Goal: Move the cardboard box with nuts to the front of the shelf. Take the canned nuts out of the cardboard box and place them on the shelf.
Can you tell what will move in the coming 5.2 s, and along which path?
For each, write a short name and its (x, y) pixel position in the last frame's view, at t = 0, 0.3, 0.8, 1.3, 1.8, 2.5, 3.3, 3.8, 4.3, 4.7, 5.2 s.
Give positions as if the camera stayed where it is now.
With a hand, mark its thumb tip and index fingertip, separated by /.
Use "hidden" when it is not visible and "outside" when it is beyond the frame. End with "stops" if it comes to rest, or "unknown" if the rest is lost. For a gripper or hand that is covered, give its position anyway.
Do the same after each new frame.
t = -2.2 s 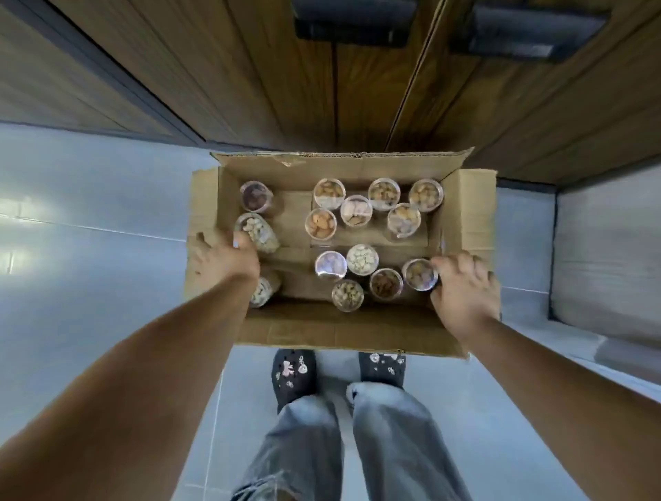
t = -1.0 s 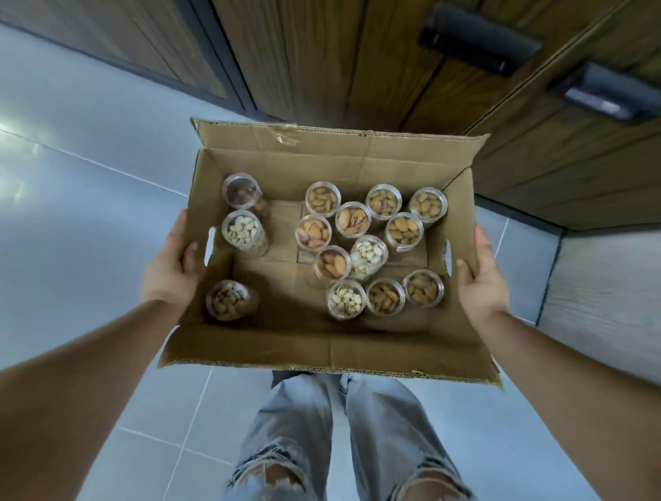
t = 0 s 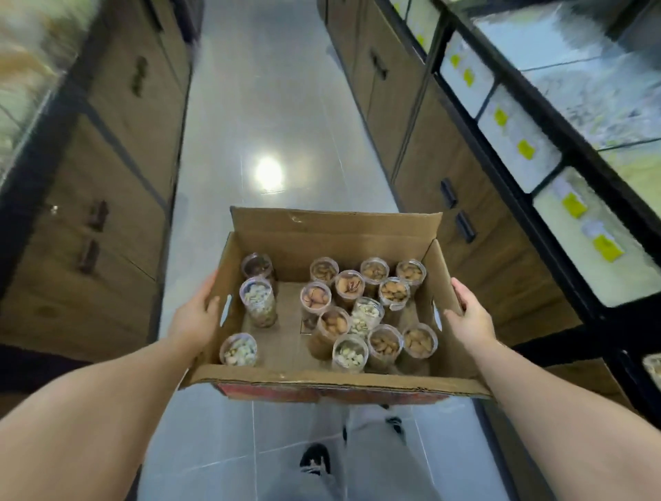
open cardboard box: (333, 308) (315, 255) (281, 182) (264, 114) (258, 64) (240, 20) (223, 2) (215, 17) (216, 65) (220, 73) (219, 77)
clear jar of pistachios: (240, 351) (240, 294) (223, 213) (208, 126) (217, 69) (201, 12) outside (208, 10) (217, 63) (219, 72) (219, 74)
clear jar of pistachios: (350, 354) (335, 270) (299, 173) (273, 95) (267, 38) outside outside outside (225, 45) (226, 54) (227, 61)
clear jar of pistachios: (258, 301) (247, 247) (222, 172) (210, 89) (213, 38) outside outside outside (208, 55) (208, 64) (210, 71)
clear jar of pistachios: (365, 317) (341, 243) (300, 156) (278, 88) (269, 36) outside outside outside (217, 49) (216, 59) (216, 60)
clear jar of almonds: (315, 301) (297, 241) (263, 164) (247, 93) (244, 44) (227, 3) outside (210, 10) (212, 62) (212, 71) (213, 76)
clear jar of almonds: (329, 331) (314, 261) (281, 176) (260, 103) (256, 49) (236, 6) outside (220, 5) (220, 56) (222, 65) (221, 66)
clear jar of almonds: (323, 272) (299, 212) (259, 138) (245, 70) (239, 23) outside outside (200, 3) (202, 57) (202, 67) (202, 68)
clear jar of almonds: (384, 345) (361, 258) (319, 162) (291, 92) (281, 37) outside outside outside (221, 42) (221, 51) (221, 52)
left hand: (218, 296)/(216, 270) (210, 243)/(203, 222) (189, 169)/(180, 157) (183, 82)/(176, 72) (191, 33)/(184, 26) outside outside (193, 1)/(184, 2) (209, 61)/(201, 62) (216, 70)/(209, 74) (222, 72)/(214, 73)
right hand: (447, 307)/(452, 278) (405, 223)/(404, 201) (348, 132)/(342, 116) (321, 70)/(318, 59) (303, 18)/(298, 10) outside outside outside (216, 31)/(209, 29) (219, 40)/(211, 38) (231, 63)/(224, 62)

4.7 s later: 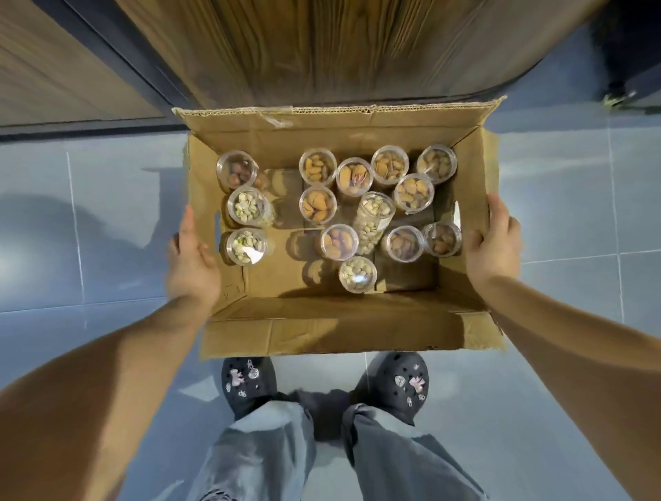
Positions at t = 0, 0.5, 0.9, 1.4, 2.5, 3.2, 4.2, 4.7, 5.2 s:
clear jar of pistachios: (248, 247) (254, 245) (255, 257) outside hidden hidden hidden hidden hidden
left hand: (203, 245)/(186, 213) (229, 263)/(256, 224) (256, 278)/(258, 240) unknown
right hand: (478, 230)/(493, 195) (331, 288)/(365, 252) (337, 273)/(374, 250) unknown

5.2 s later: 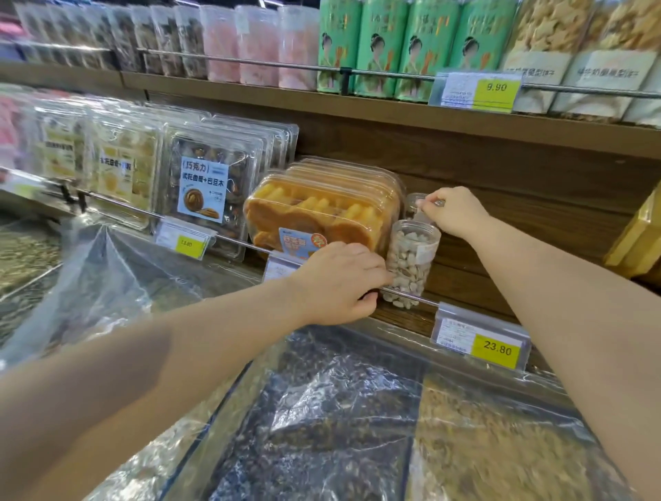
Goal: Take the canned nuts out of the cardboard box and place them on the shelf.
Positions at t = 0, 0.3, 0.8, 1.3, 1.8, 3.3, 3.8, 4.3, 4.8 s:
left hand: (377, 291)/(386, 282) (378, 304)/(389, 286) outside unknown
right hand: (418, 198)/(425, 199) (459, 206)/(455, 210) outside unknown

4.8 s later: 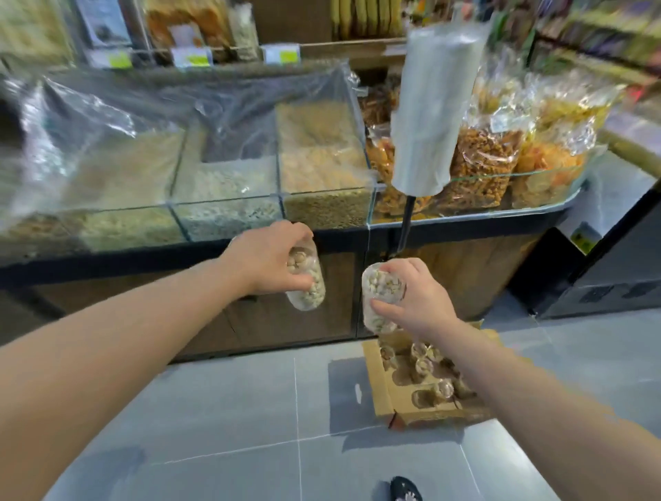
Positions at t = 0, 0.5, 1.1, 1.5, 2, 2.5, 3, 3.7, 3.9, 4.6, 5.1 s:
clear jar of pistachios: (304, 275) (199, 115) (204, 44) (226, 23) (245, 26) (252, 8) (264, 27) stops
clear jar of pistachios: (381, 297) (281, 136) (267, 51) (270, 8) (266, 18) (261, 8) stops
left hand: (315, 282)/(315, 236) (208, 93)/(182, 70) (213, 17)/(201, 11) outside (253, 4)/(243, 0) outside (279, 13)/(260, 8) (278, 78)/(275, 83) (279, 121)/(268, 120) (346, 291)/(345, 296) (417, 356)/(413, 358)
right hand: (369, 299)/(379, 266) (264, 124)/(271, 97) (249, 30)/(259, 19) outside (258, 5)/(262, 0) (274, 3)/outside (298, 2)/outside (283, 27)/(285, 28) (281, 60)/(285, 61) (403, 243)/(408, 240) (487, 355)/(491, 351)

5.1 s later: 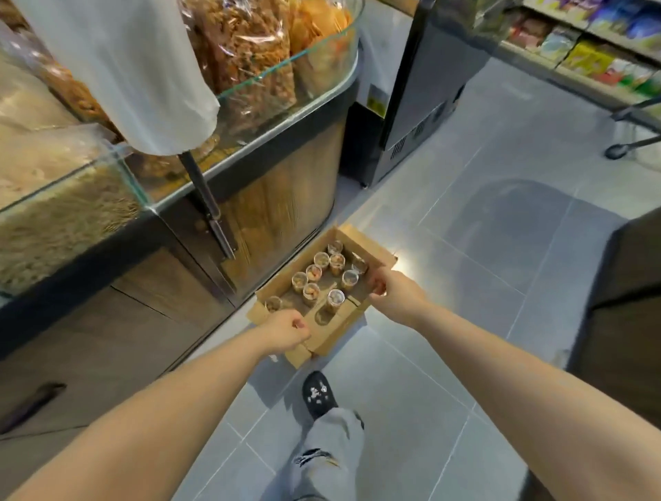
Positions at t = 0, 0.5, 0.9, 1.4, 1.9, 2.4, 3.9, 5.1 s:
clear jar of almonds: (311, 293) (311, 293) (314, 291) (312, 301) (320, 273) (200, 334) hidden outside
clear jar of almonds: (334, 301) (334, 301) (336, 298) (340, 299) (362, 263) (279, 279) outside hidden
left hand: (309, 333)/(306, 336) (313, 270)/(313, 269) (311, 297)/(314, 277) (317, 303)/(311, 289) (336, 274)/(318, 263) (219, 329)/(159, 304) unknown
right hand: (370, 293)/(370, 284) (358, 283)/(358, 276) (337, 301)/(341, 289) (336, 299)/(344, 290) (360, 270)/(364, 246) (273, 298)/(268, 245) outside outside

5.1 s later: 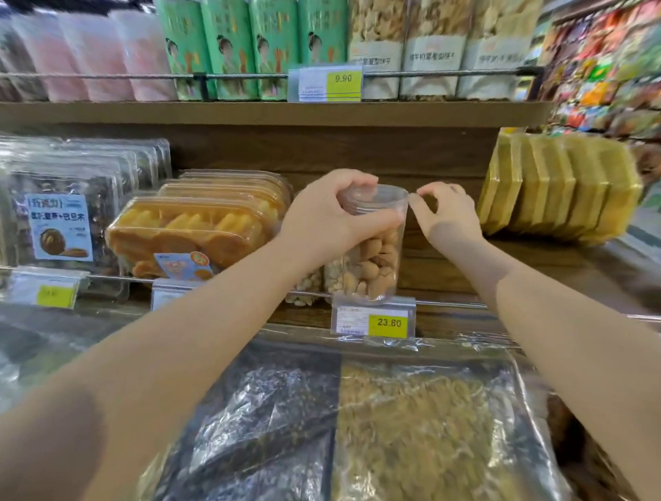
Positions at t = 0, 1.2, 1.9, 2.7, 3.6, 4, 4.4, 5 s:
clear jar of almonds: (372, 243) (355, 317) hidden hidden hidden hidden hidden hidden
left hand: (404, 211)/(382, 176) outside unknown
right hand: (414, 193)/(417, 190) (459, 440)/(474, 417) unknown

